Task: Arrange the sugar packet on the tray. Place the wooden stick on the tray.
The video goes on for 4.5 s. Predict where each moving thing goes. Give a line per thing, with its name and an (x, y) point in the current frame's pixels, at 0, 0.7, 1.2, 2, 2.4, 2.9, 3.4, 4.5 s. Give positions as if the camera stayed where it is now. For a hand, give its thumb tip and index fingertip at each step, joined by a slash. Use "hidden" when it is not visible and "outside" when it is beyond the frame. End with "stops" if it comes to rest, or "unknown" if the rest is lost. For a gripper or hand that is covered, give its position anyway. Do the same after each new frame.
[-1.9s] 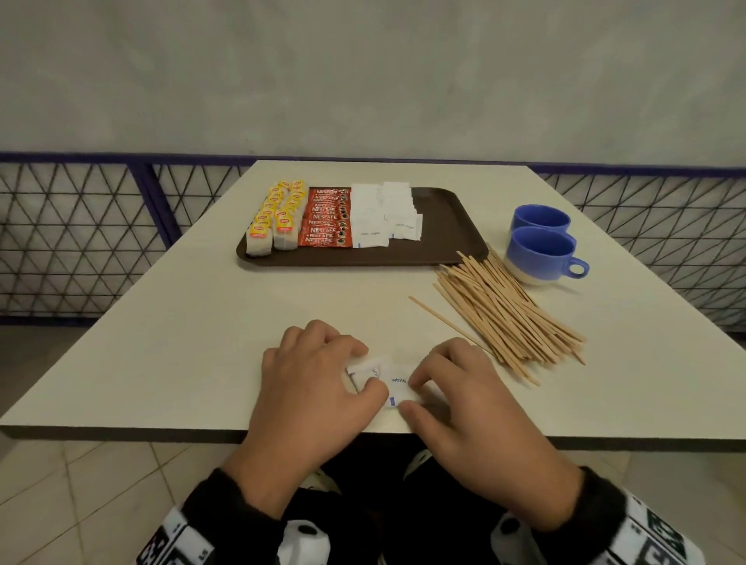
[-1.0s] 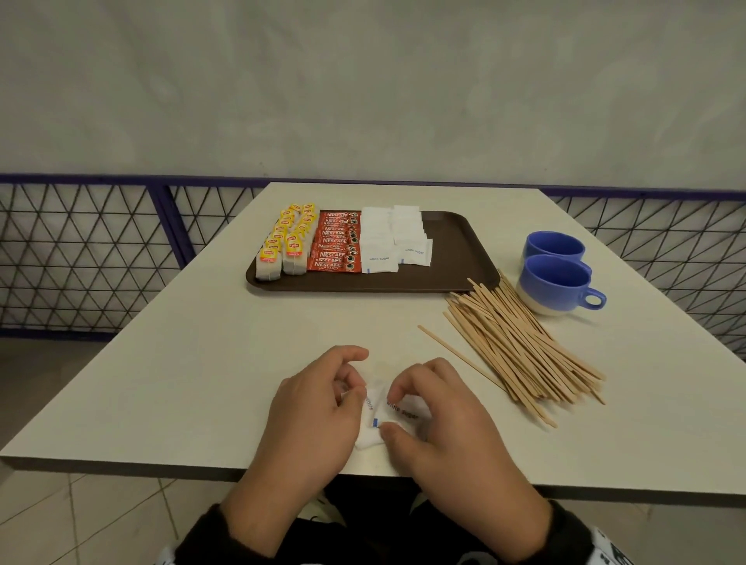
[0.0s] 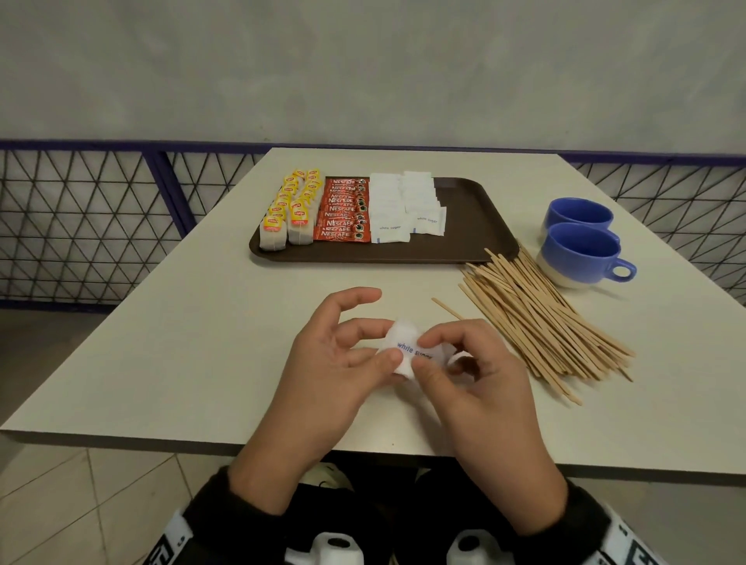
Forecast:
small stack of white sugar packets: (411, 350) (420, 337) (411, 340) (424, 210) (424, 221) (420, 220) (424, 226) (432, 233)
left hand: (398, 354)/(381, 295) (406, 351)/(396, 311) (399, 353)/(397, 321) (379, 342)/(384, 335) (376, 345)/(383, 341) (376, 347)/(387, 339) stops
right hand: (416, 362)/(419, 349) (420, 355)/(426, 316) (427, 346)/(420, 346) (441, 222)/(445, 218) (442, 230)/(447, 230) (437, 229)/(442, 222) (430, 223)/(443, 222) (522, 335)/(540, 320)

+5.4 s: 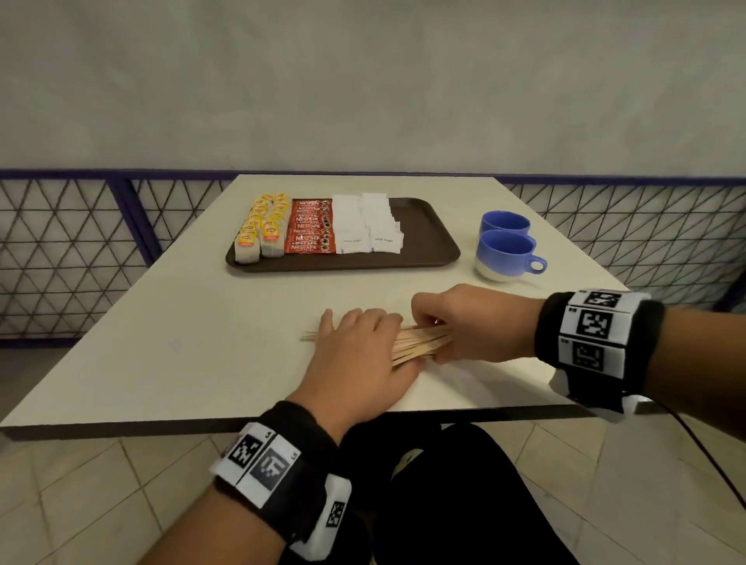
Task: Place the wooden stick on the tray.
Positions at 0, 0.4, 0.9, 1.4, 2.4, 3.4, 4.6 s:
bundle of wooden stir sticks: (414, 341) (403, 335) (391, 331) (393, 331) (387, 309) (383, 253) (355, 265)
left hand: (421, 353)/(403, 318) (404, 344)/(395, 327) (394, 340)/(384, 309) (391, 339)/(386, 318) (395, 336)/(367, 289) (319, 310)/(374, 303) (331, 303)/(379, 301)
right hand: (432, 357)/(425, 331) (423, 354)/(407, 336) (398, 342)/(408, 328) (401, 342)/(412, 339) (406, 319)/(415, 316) (341, 274)/(351, 271) (324, 292)/(332, 275)

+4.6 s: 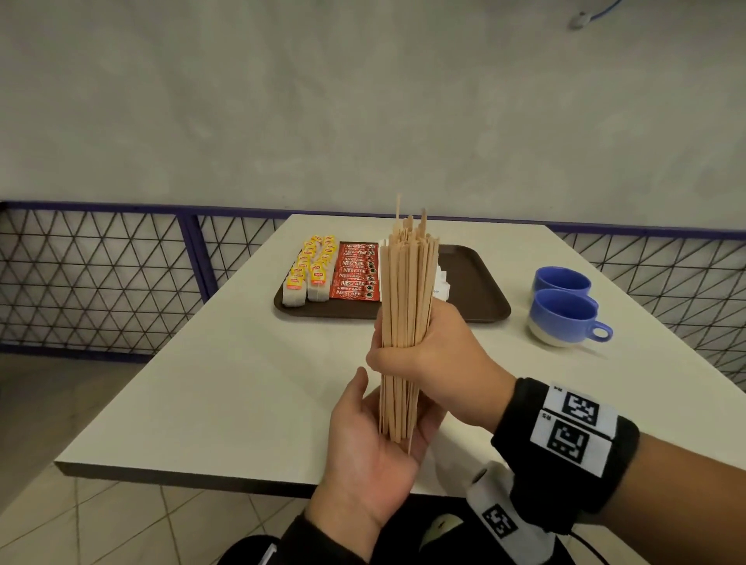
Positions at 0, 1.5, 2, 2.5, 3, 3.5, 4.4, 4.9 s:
bundle of wooden stir sticks: (406, 332) (402, 325) (406, 325) (402, 326) (414, 323) (415, 324) (417, 320) (410, 328)
left hand: (377, 364)/(427, 366) (382, 364)/(428, 355) (370, 361)/(419, 355) (373, 363)/(419, 353) (392, 369)/(432, 356) (380, 363)/(426, 358) (384, 367)/(418, 356) (368, 365)/(412, 356)
right hand: (371, 355)/(380, 337) (366, 321)/(379, 308) (367, 311)/(376, 307) (361, 318)/(372, 316) (368, 317)/(384, 318) (373, 320)/(385, 321) (378, 306)/(396, 288) (368, 319)/(374, 325)

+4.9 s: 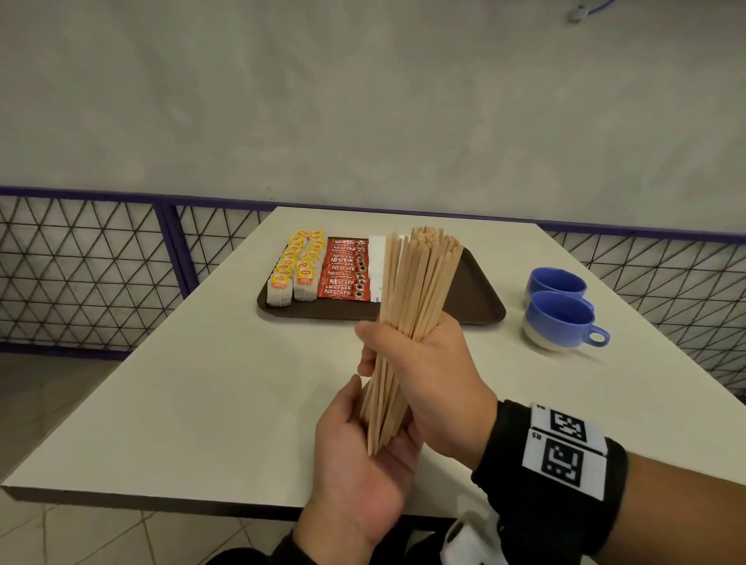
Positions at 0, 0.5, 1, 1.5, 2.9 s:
bundle of wooden stir sticks: (406, 335) (431, 329) (461, 302) (401, 345) (433, 331)
left hand: (360, 374)/(408, 365) (460, 426)/(449, 403) (367, 361)/(427, 363) (353, 361)/(408, 355) (450, 399)/(454, 407)
right hand: (361, 327)/(368, 332) (391, 317)/(400, 317) (416, 267)/(442, 273) (348, 342)/(369, 368) (391, 347)/(403, 345)

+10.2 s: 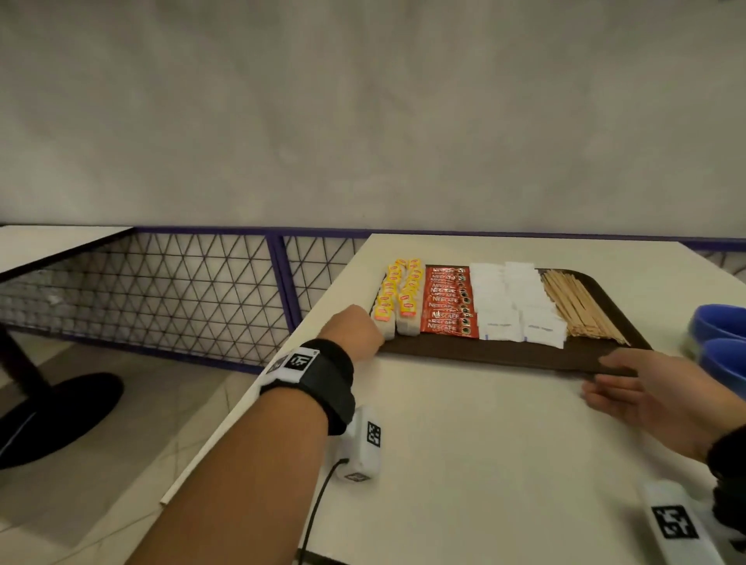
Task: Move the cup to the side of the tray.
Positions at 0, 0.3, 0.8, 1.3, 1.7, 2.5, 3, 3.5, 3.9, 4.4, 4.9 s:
brown plastic tray: (495, 315) (495, 315) (495, 315) (495, 315) (495, 315) (492, 308) (485, 279) (478, 268) (491, 258) stops
left hand: (380, 339)/(373, 340) (374, 337)/(370, 338) (386, 335)/(371, 330) (371, 346)/(369, 348) (381, 348)/(375, 348) (398, 332)/(399, 331) (413, 306)/(408, 303) (466, 323)/(423, 296) (472, 304)/(432, 282) (468, 304)/(435, 278) (463, 306)/(435, 275)
right hand: (597, 367)/(597, 359) (597, 368)/(596, 362) (598, 368)/(593, 367) (593, 369)/(611, 361) (608, 370)/(612, 369) (585, 407)/(565, 376) (544, 338)/(551, 333) (521, 321)/(537, 308) (528, 308)/(542, 297) (543, 308)/(548, 296) (547, 306)/(550, 294)

